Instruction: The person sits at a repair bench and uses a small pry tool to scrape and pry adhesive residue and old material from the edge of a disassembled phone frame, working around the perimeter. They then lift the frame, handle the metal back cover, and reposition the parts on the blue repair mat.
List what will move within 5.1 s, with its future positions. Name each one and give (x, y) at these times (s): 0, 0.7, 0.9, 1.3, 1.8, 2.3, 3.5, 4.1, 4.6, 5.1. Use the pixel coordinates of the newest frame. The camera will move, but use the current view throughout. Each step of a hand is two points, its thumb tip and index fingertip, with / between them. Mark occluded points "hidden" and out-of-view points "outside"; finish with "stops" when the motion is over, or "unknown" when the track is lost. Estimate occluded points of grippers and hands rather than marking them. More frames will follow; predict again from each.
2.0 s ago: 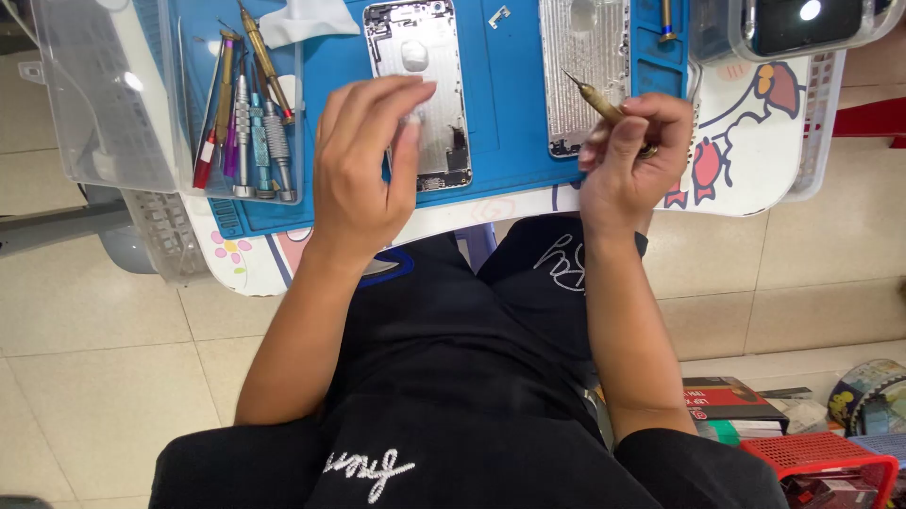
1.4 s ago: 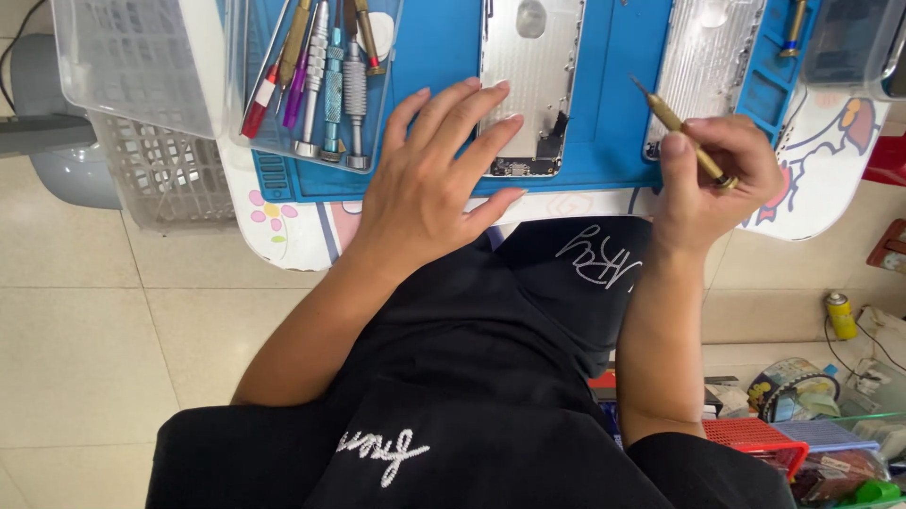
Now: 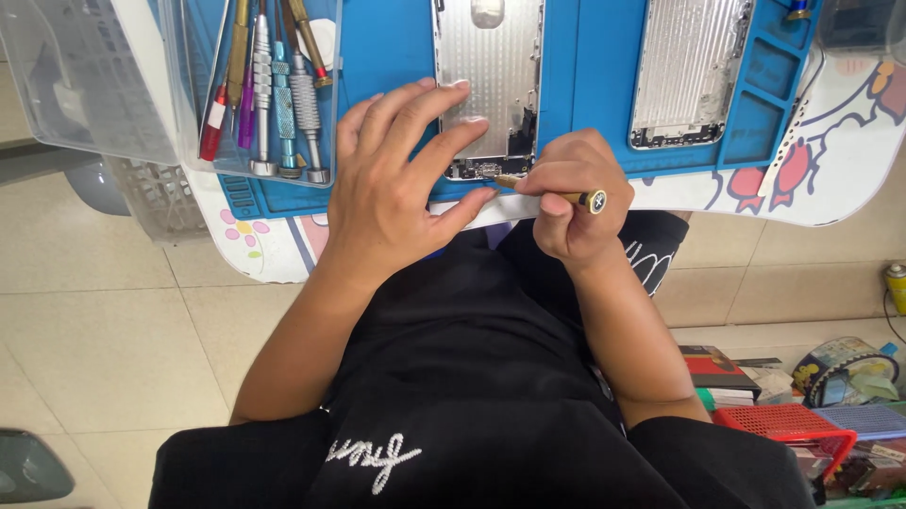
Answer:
gold precision screwdriver: (549, 191) (541, 191) (533, 191) (512, 194) (470, 182) (485, 185) (515, 187) (548, 196) (554, 196) (579, 192)
left hand: (492, 193)/(479, 127) (492, 195)/(477, 130) (490, 196)/(478, 134) (491, 199)/(476, 135) (491, 192)/(473, 134) (494, 198)/(475, 138) (494, 197)/(481, 142) (497, 197)/(485, 145) (494, 189)/(484, 155) (497, 185)/(489, 172)
right hand: (539, 197)/(531, 179) (537, 197)/(527, 178) (506, 185)/(517, 179) (487, 199)/(497, 183) (477, 192)/(463, 167) (485, 194)/(482, 176) (517, 192)/(493, 171) (525, 199)/(510, 177) (542, 201)/(525, 158) (555, 194)/(550, 153)

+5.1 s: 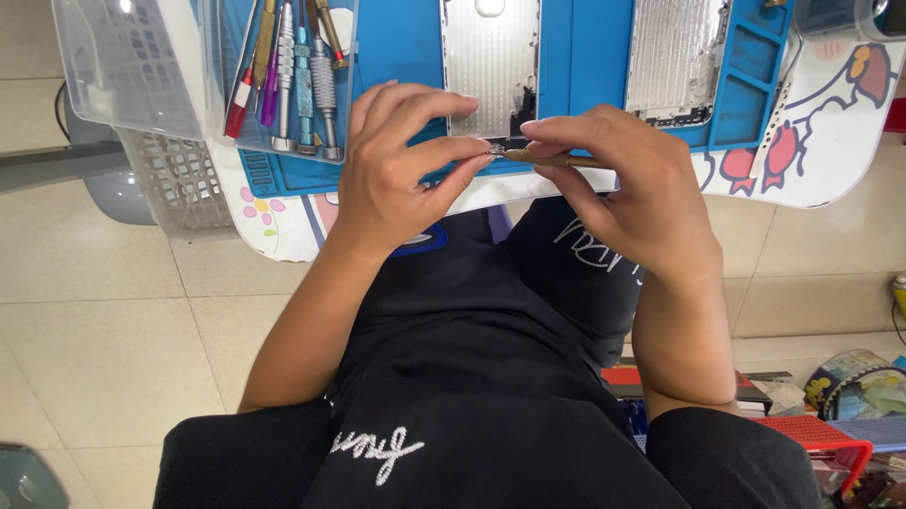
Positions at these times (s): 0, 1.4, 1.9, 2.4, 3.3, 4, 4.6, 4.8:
gold precision screwdriver: (561, 160) (588, 149) (666, 98) (677, 101) (666, 98) (660, 99) stops
left hand: (488, 163)/(480, 149) (488, 149)/(470, 146) (492, 117)/(480, 119) (629, 20)/(622, 3) (588, 45)/(604, 10) (586, 41)/outside (581, 47)/outside (576, 43)/outside
right hand: (540, 166)/(532, 121) (567, 150)/(581, 121) (647, 98)/(684, 86) (658, 104)/(698, 92) (648, 100)/(685, 88) (643, 99)/(679, 87) stops

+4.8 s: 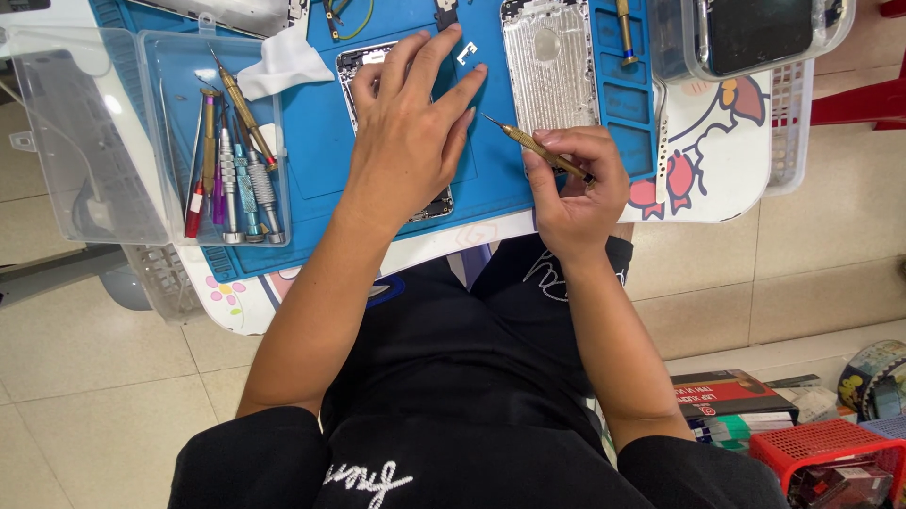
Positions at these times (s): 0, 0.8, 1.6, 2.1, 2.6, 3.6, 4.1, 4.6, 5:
gold precision screwdriver: (544, 153) (544, 151) (514, 172) (473, 209) (472, 214) (436, 229) (409, 225) (416, 231) (421, 236)
left hand: (468, 116)/(481, 74) (405, 146)/(414, 112) (401, 236)/(381, 198) (405, 235)/(383, 192) (410, 234)/(388, 193) (401, 236)/(379, 196) (392, 240)/(372, 202) (395, 242)/(376, 201) (398, 245)/(377, 205)
right hand: (531, 153)/(553, 141) (535, 153)/(565, 140) (505, 174)/(530, 169) (477, 220)/(475, 200) (463, 219)/(464, 207) (414, 236)/(416, 225) (404, 233)/(419, 219) (424, 242)/(384, 226) (422, 252)/(401, 226)

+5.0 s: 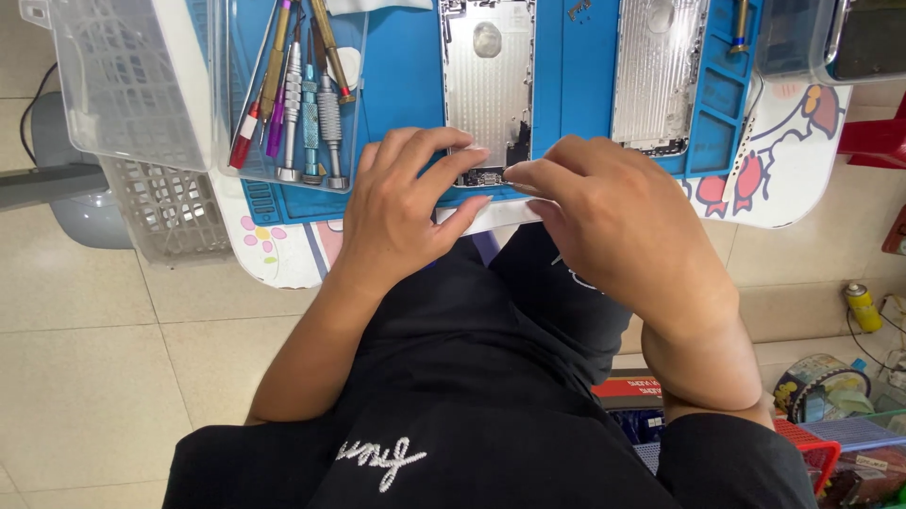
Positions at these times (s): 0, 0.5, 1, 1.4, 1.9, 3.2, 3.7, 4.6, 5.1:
gold precision screwdriver: (538, 192) (546, 191) (554, 200) (584, 190) (571, 191) (662, 136) (671, 127) (666, 119) (669, 111)
left hand: (487, 203)/(478, 155) (486, 205)/(477, 158) (485, 202)/(478, 159) (496, 205)/(489, 174) (493, 202)/(489, 189) (567, 139)/(566, 133) (599, 42)/(613, 29) (611, 43)/(606, 27) (531, 148)/(540, 96)
right hand: (532, 210)/(519, 179) (515, 201)/(522, 158) (546, 202)/(524, 183) (570, 200)/(562, 169) (553, 203)/(549, 171) (649, 128)/(675, 132) (660, 120)/(689, 125) (655, 115)/(687, 114) (662, 114)/(706, 102)

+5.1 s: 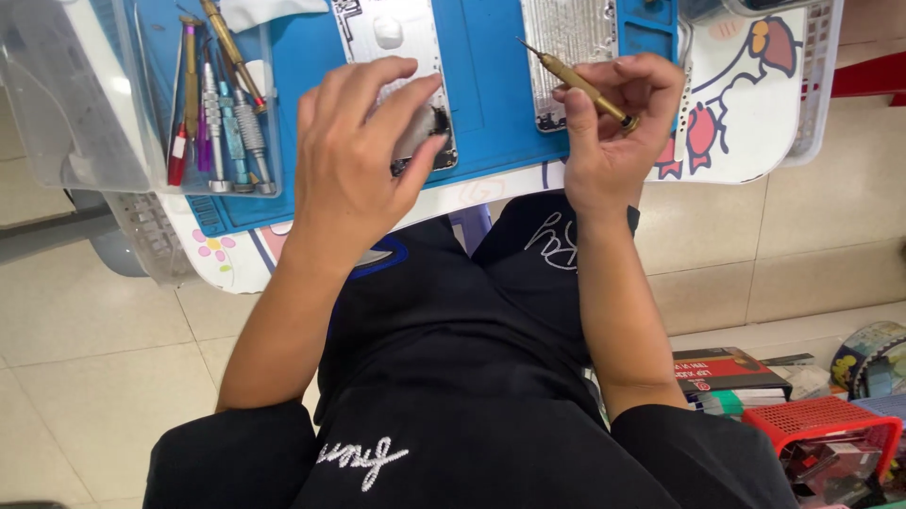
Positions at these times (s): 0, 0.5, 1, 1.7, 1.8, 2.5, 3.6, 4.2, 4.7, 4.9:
gold precision screwdriver: (582, 86) (563, 125) (473, 169) (463, 166) stops
left hand: (439, 143)/(429, 90) (434, 228)/(397, 129) (423, 208)/(383, 121) (428, 203)/(395, 124) (428, 204)/(395, 125) (429, 205)/(399, 127) (429, 206)/(401, 133) (430, 205)/(401, 134) (427, 209)/(400, 138) (422, 207)/(393, 142)
right hand: (574, 91)/(618, 72) (583, 131)/(598, 114) (480, 175)/(482, 158) (458, 172)/(462, 159) (459, 170)/(462, 158) (458, 169)/(462, 161) (463, 167)/(462, 164) (458, 164)/(458, 162) (460, 166)/(463, 161) (464, 170)/(466, 159)

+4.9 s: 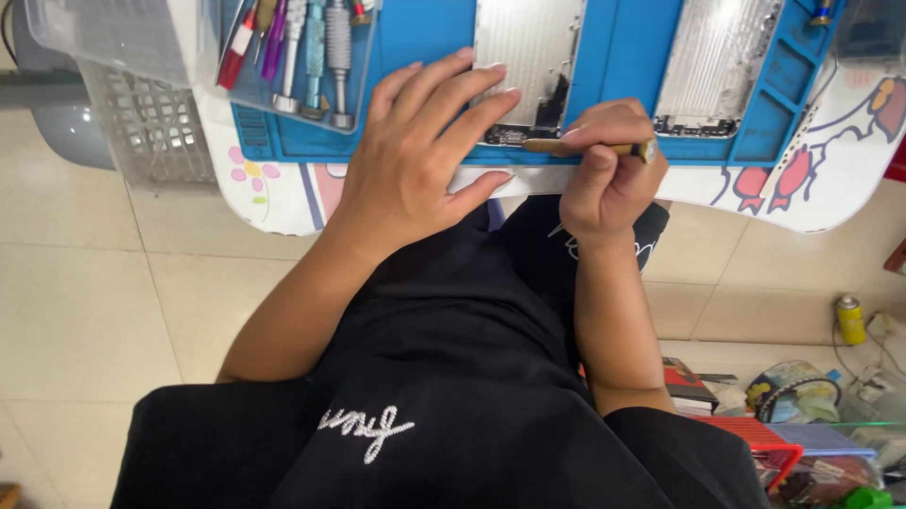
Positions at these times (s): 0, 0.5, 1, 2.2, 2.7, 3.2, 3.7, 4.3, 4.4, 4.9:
gold precision screwdriver: (582, 147) (573, 144) (543, 152) hidden hidden (537, 139) (567, 137) (570, 134) (587, 137) (581, 146)
right hand: (596, 150)/(581, 137) (582, 143)/(573, 128) (538, 146)/(551, 141) (508, 157)/(495, 126) (534, 147)/(487, 130) (539, 141)/(520, 113) (518, 144)/(534, 65) (549, 123)/(548, 125) (563, 128)/(562, 123) (549, 133)/(553, 130)

